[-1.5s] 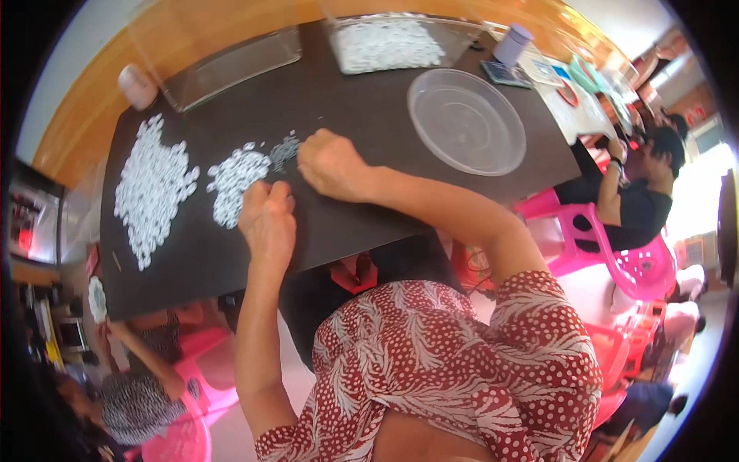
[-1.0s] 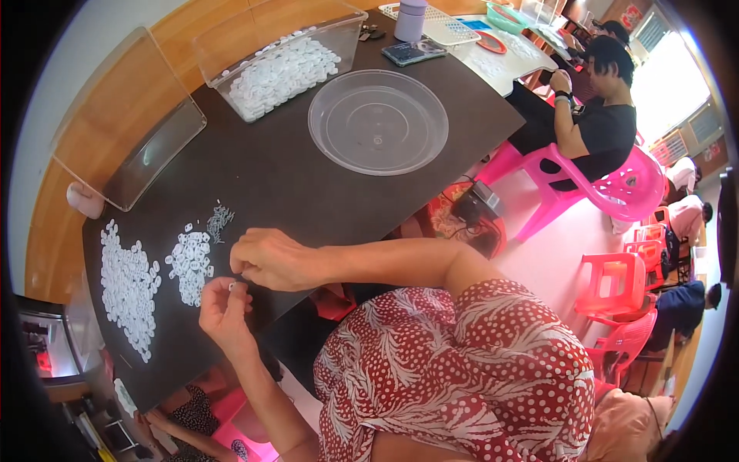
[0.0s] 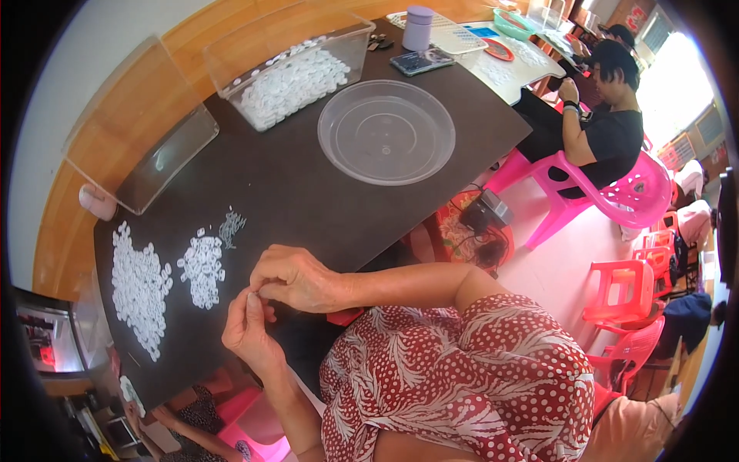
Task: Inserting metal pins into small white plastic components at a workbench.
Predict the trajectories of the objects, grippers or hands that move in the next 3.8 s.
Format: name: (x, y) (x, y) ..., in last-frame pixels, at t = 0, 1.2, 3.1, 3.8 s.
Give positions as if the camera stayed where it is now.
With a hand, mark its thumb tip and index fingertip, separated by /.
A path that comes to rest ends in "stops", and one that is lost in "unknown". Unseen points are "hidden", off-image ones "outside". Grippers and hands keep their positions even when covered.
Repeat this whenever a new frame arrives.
left hand: (252, 296)/(251, 286) (272, 290)/(273, 284) (258, 299)/(258, 290) (246, 304)/(243, 290)
right hand: (264, 291)/(261, 286) (286, 282)/(287, 277) (263, 291)/(261, 287) (215, 221)/(212, 218)

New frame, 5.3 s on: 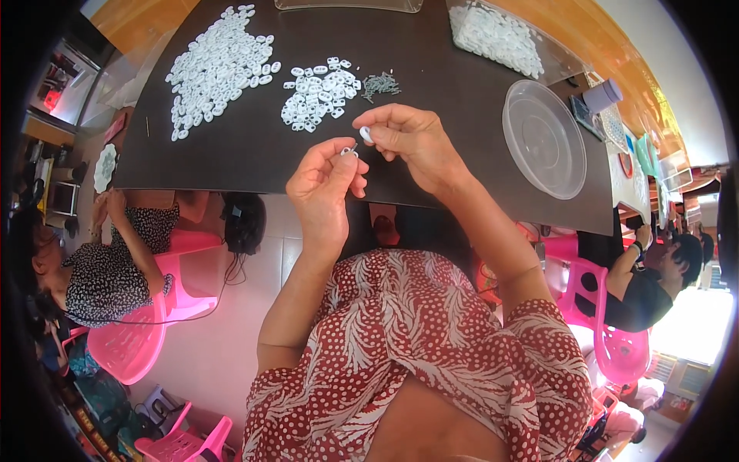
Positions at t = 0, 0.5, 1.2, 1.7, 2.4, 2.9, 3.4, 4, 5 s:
small white plastic insert: (346, 151) (343, 154) (357, 166) (356, 169) (357, 171) (363, 172) (364, 176) (362, 180) (357, 185)
small metal pin: (354, 148) (349, 150) (364, 162) hidden hidden hidden hidden hidden hidden
white oval plastic shell: (366, 135) (362, 152) (368, 152) (364, 159) (361, 163) (362, 162) (365, 166) (361, 172) (357, 180)
left hand: (350, 153)/(353, 142) (347, 154)/(347, 145) (364, 170)/(356, 147) (365, 171)/(357, 148) (360, 174)/(357, 150) (352, 165)/(354, 147) (353, 172)/(358, 152) (352, 179)/(354, 165) (343, 188)/(347, 168)
right hand: (370, 134)/(362, 124) (372, 148)/(373, 144) (380, 151)/(376, 144) (377, 157)/(373, 152) (374, 163)/(370, 160) (368, 180)/(369, 155) (371, 180)/(369, 159) (367, 186)/(370, 165) (352, 188)/(364, 171)

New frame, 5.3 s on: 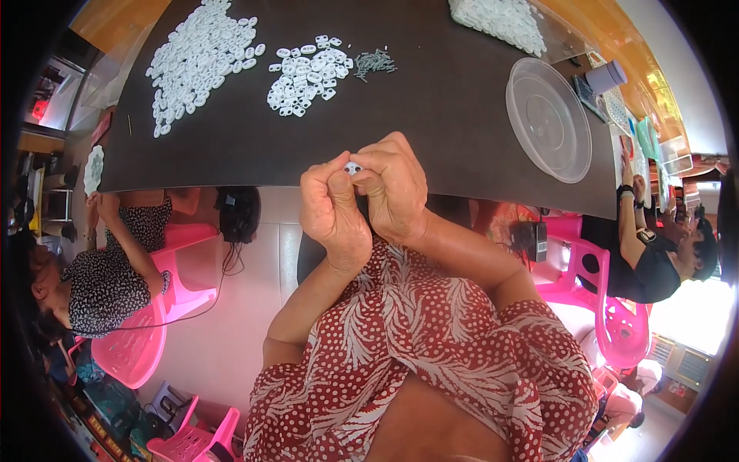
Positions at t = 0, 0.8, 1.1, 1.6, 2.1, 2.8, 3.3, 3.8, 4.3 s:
small white plastic insert: hidden hidden hidden hidden hidden (349, 128) (350, 135) (350, 141) (348, 144)
left hand: (340, 175)/(346, 159) (324, 110)/(327, 101) (328, 114)/(335, 104) (338, 114)/(340, 107) (338, 120)/(332, 110) (346, 129)/(348, 121) (345, 134)/(349, 130) (345, 141)/(349, 138) (343, 145)/(344, 141)
right hand: (350, 173)/(360, 157) outside outside (366, 84)/(372, 81) (376, 92)/(381, 91) (365, 130)/(358, 122) (364, 141)/(362, 126) (361, 146)/(359, 130) (358, 145)/(357, 134)

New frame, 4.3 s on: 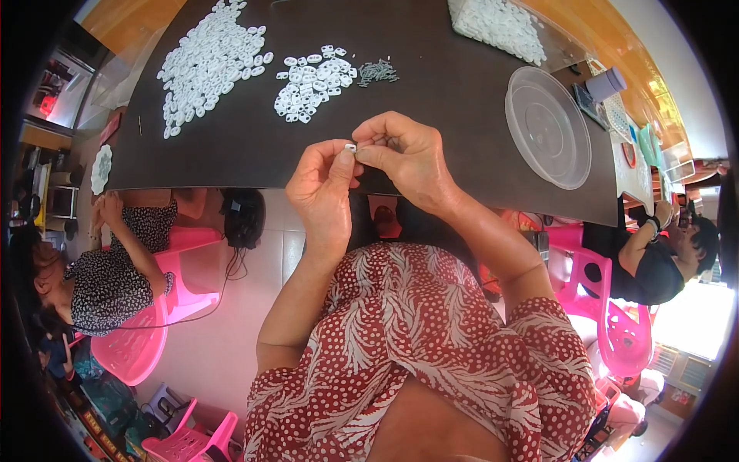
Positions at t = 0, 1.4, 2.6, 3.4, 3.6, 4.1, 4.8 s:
small white plastic insert: (351, 148) (332, 138) (326, 137) (330, 136) (331, 138) (336, 140) (350, 147)
white oval plastic shell: hidden hidden (324, 87) (345, 126) (345, 128) (341, 134) (353, 139)
left hand: (346, 149)/(347, 145) (334, 141)/(330, 126) (323, 138)/(323, 128) (333, 141)/(330, 128) (332, 142)/(329, 129) (338, 143)/(333, 128) (345, 141)/(344, 128)
right hand: (361, 150)/(360, 139) (346, 135)/(351, 137) (329, 87)/(324, 80) (352, 124)/(346, 113) (351, 127)/(346, 115) (353, 132)/(348, 126) (360, 156)/(358, 135)

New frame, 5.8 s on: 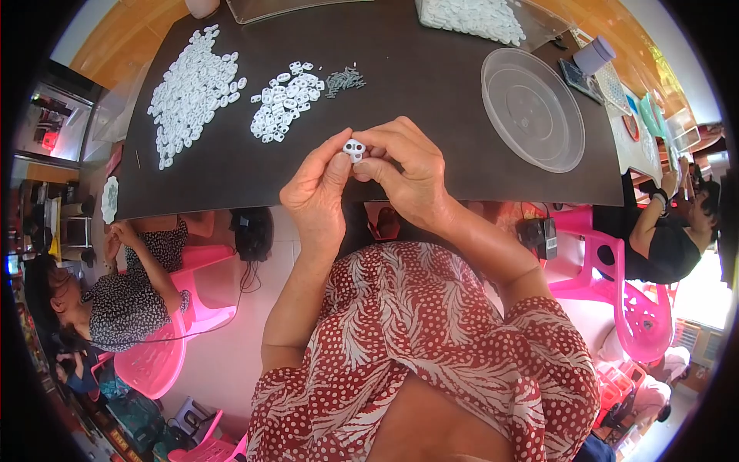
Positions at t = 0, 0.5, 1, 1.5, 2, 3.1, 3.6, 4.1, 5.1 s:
small white plastic insert: (356, 156) (354, 156) (346, 159) (342, 165) (334, 169) hidden hidden hidden hidden
white oval plastic shell: (353, 147) (352, 150) (345, 154) (342, 161) (334, 165) hidden hidden hidden hidden
left hand: (345, 153)/(344, 130) (343, 157)/(343, 140) (331, 165)/(332, 146) (331, 168)/(333, 152) (316, 175)/(323, 159) (274, 150)/(276, 135) (293, 151)/(293, 148) (297, 148)/(294, 140) (318, 145)/(315, 143)
right hand: (366, 163)/(362, 140) (360, 162)/(358, 139) (346, 168)/(351, 144) (344, 165)/(348, 146) (328, 173)/(337, 152) (434, 20)/(435, 10) outside (388, 66)/(383, 59) (377, 94)/(380, 92)

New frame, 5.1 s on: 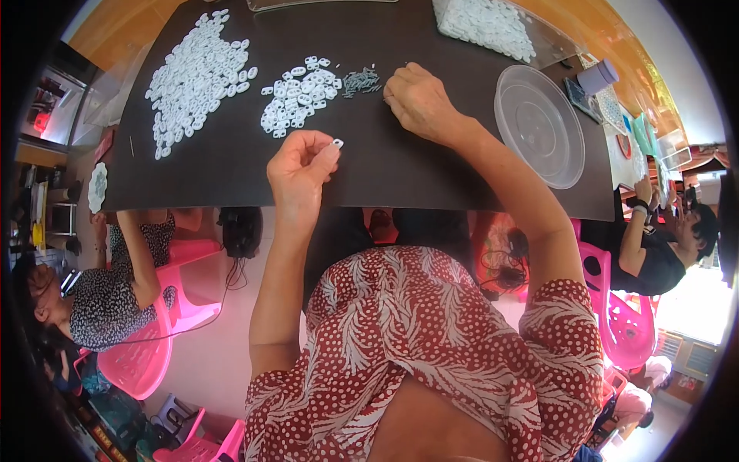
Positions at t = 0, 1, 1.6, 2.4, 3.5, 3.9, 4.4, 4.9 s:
small white plastic insert: (337, 143) (341, 154) (339, 164) (339, 166) (327, 164) (330, 161) stops
small metal pin: hidden (349, 154) (348, 164) (347, 165) (334, 158) (337, 156) stops
left hand: (334, 146)/(330, 144) (343, 156)/(341, 141) (343, 167)/(334, 139) (341, 170)/(328, 139) (331, 168)/(327, 151) (333, 164)/(330, 149) stops
right hand: (392, 98)/(396, 97) (355, 156)/(354, 149) (356, 165)/(355, 154) (356, 166)/(351, 159) (352, 142)/(348, 140) (330, 82)/(326, 77) (316, 87)/(314, 80) (320, 82)/(321, 80)

